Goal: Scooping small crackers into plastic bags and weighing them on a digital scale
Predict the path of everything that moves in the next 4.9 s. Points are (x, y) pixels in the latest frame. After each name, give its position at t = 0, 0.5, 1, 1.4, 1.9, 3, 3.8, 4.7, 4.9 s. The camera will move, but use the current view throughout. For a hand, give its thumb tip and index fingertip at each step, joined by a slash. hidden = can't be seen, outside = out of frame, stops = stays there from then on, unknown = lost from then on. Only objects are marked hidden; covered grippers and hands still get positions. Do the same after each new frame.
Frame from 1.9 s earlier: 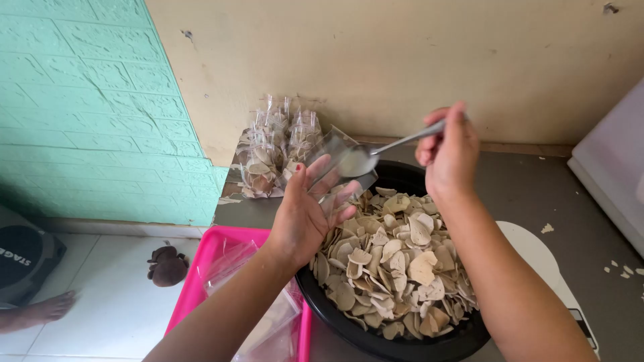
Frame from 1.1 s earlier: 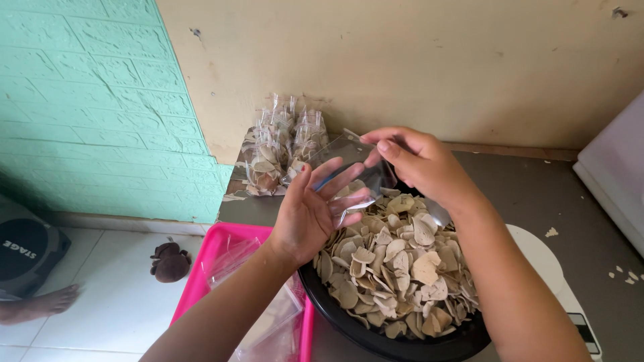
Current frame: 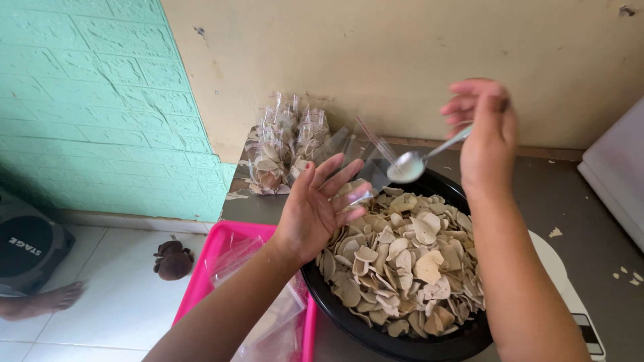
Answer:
metal spoon: (435, 152) (451, 133) (411, 156) (371, 171) (362, 153) (376, 166) (461, 131) (438, 167) (437, 165)
clear plastic bag: (354, 166) (360, 167) (348, 169) (343, 163) (341, 165) (343, 170) (341, 170) (345, 169) (349, 169)
left hand: (310, 163)/(345, 157) (314, 167)/(347, 157) (312, 165)/(346, 159) (305, 163)/(334, 155) (297, 160)/(336, 153) (294, 159)/(339, 157) (283, 160)/(332, 157) (286, 161)/(332, 159) (289, 160)/(334, 158)
right hand: (503, 88)/(459, 88) (561, 113)/(497, 104) (492, 98)/(441, 112) (406, 127)/(389, 146) (401, 132)/(384, 135) (415, 126)/(392, 145) (544, 87)/(489, 106) (449, 126)/(437, 153) (466, 119)/(441, 146)

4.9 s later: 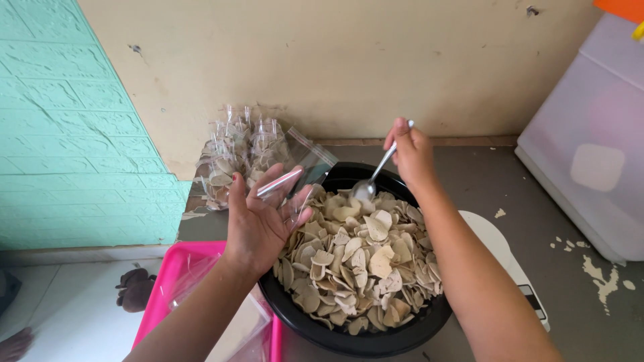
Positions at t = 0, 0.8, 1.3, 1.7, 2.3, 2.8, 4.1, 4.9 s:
metal spoon: (382, 163) (360, 178) (355, 189) (356, 189) (382, 146) (344, 136) (342, 183) (350, 186)
right hand: (402, 118)/(384, 145) (374, 138)/(365, 160) (354, 155)/(353, 177) (360, 152)/(357, 172) (426, 111)/(405, 127) (389, 99)/(366, 118) (354, 147)/(349, 167) (360, 148)/(357, 169)

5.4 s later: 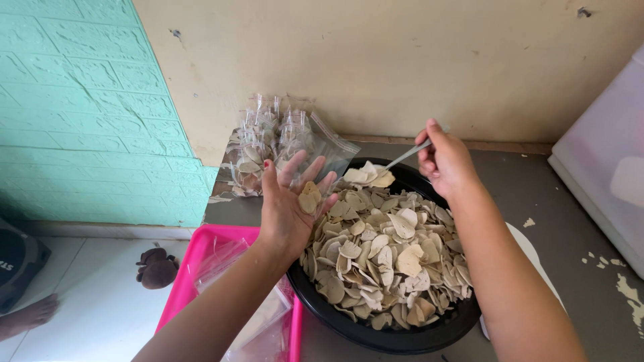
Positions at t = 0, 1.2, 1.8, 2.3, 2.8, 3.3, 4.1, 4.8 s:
metal spoon: (399, 160) (385, 136) (431, 106) (401, 146) (387, 167) (377, 183) (376, 186) (380, 180)
clear plastic bag: (321, 166) (329, 180) (312, 165) (318, 167) stops
left hand: (264, 160)/(304, 154) (288, 158)/(328, 159) (269, 161)/(304, 148) (282, 164)/(304, 148) (281, 161)/(308, 148) stops
right hand: (432, 120)/(417, 139) (421, 89)/(401, 113) (503, 90)/(470, 103) (431, 114)/(412, 131) (405, 129)/(392, 152) (386, 149)/(382, 171) (386, 150)/(382, 171) (393, 144)/(387, 164)

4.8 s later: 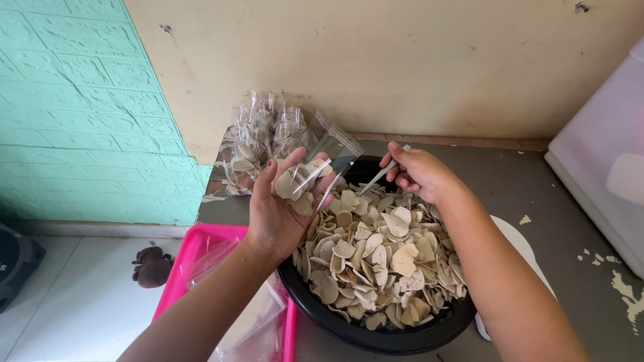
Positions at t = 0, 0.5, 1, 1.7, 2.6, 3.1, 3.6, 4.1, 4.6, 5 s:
metal spoon: (376, 178) (404, 146) (389, 131) (382, 148) (354, 172) (356, 180) (355, 181) (359, 184) (370, 174) (398, 149)
left hand: (273, 161)/(304, 149) (272, 161)/(298, 149) (285, 161)/(312, 152) (294, 170)/(293, 151) (291, 169)/(297, 152) (288, 168)/(296, 152) stops
right hand: (390, 142)/(384, 162) (447, 113)/(424, 131) (438, 89)/(414, 113) (419, 114)/(399, 132) (375, 145)/(365, 161) (372, 147)/(364, 167) (369, 150)/(363, 170) (371, 150)/(364, 171) (391, 138)/(381, 158) (442, 113)/(422, 131)

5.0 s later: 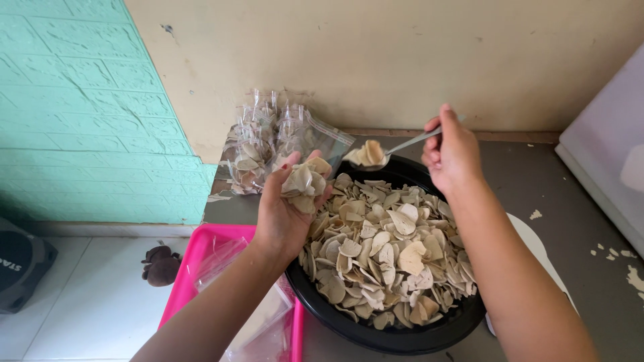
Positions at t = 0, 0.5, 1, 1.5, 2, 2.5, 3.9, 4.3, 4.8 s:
metal spoon: (402, 146) (394, 117) (418, 95) (397, 142) (388, 154) (370, 164) (370, 172) stops
left hand: (287, 167)/(299, 153) (294, 167)/(312, 153) (288, 166)/(301, 156) (296, 169)/(305, 165) stops
right hand: (447, 108)/(427, 127) (444, 68)/(418, 94) (487, 48)/(444, 86) (413, 100)/(402, 121) (400, 107)/(388, 135) (382, 117)/(371, 146) (375, 128)/(365, 155) (370, 138)/(367, 160) (376, 133)/(369, 154)

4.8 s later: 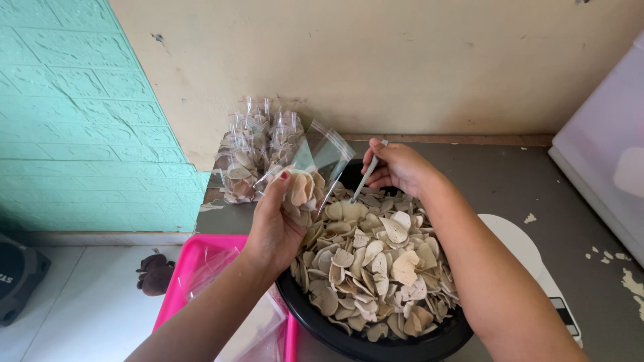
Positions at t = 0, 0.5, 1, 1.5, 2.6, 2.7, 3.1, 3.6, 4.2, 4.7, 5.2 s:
metal spoon: (364, 180) (367, 174) (386, 146) (396, 119) (376, 153) (373, 152) (357, 166) (368, 155) (372, 161) (370, 150) (356, 165)
clear plastic bag: (308, 174) (307, 173) (303, 173) (315, 175) (297, 169) (295, 168) (298, 169) stops
right hand: (369, 139)/(363, 161) (377, 133)/(368, 154) (419, 102)/(405, 124) (454, 70)/(428, 97) (394, 110)/(382, 131) (393, 111)/(380, 130) (373, 131)/(364, 149) (391, 114)/(378, 135) (386, 118)/(376, 139) (379, 124)/(372, 135) (372, 125)/(360, 147)

